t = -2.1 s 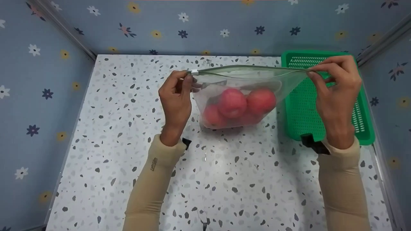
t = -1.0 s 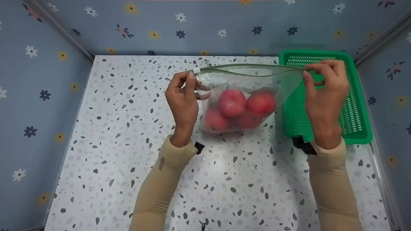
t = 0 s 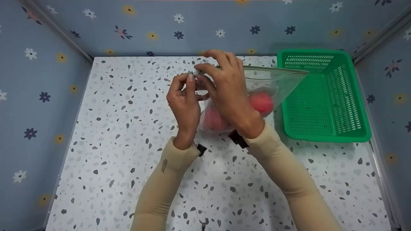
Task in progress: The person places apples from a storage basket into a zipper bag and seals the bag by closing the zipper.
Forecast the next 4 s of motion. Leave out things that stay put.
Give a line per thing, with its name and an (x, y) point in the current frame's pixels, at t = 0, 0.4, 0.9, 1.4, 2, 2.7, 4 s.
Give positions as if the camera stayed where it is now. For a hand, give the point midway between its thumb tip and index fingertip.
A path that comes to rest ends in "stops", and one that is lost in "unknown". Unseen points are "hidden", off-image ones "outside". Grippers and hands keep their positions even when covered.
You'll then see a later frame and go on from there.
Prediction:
clear zipper bag of red apples: (249, 98) (251, 98) (237, 99) (234, 99) stops
left hand: (190, 73) (191, 73) (189, 73) (188, 73) (186, 72) (185, 72) (180, 71)
right hand: (192, 68) (195, 66) (205, 63) (213, 64) (222, 62) (236, 63) (265, 60)

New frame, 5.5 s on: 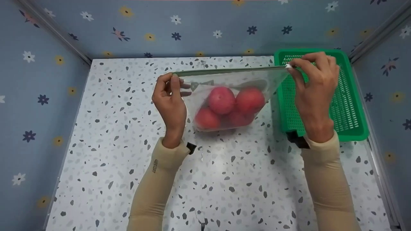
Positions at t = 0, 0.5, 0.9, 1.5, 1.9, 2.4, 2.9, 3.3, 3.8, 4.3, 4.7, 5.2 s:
clear zipper bag of red apples: (230, 99) (231, 103) (231, 110) (230, 120) (228, 126) (225, 130) (226, 135) (226, 135) (227, 143) (225, 146) (223, 140) (221, 129)
left hand: (174, 74) (175, 77) (180, 83) (183, 93) (183, 102) (182, 112) (179, 115) (186, 112) (190, 117) (189, 113) (188, 101) (189, 91)
right hand: (283, 62) (286, 71) (284, 84) (275, 103) (267, 120) (262, 134) (261, 121) (246, 112) (240, 111) (242, 109) (244, 100) (247, 91)

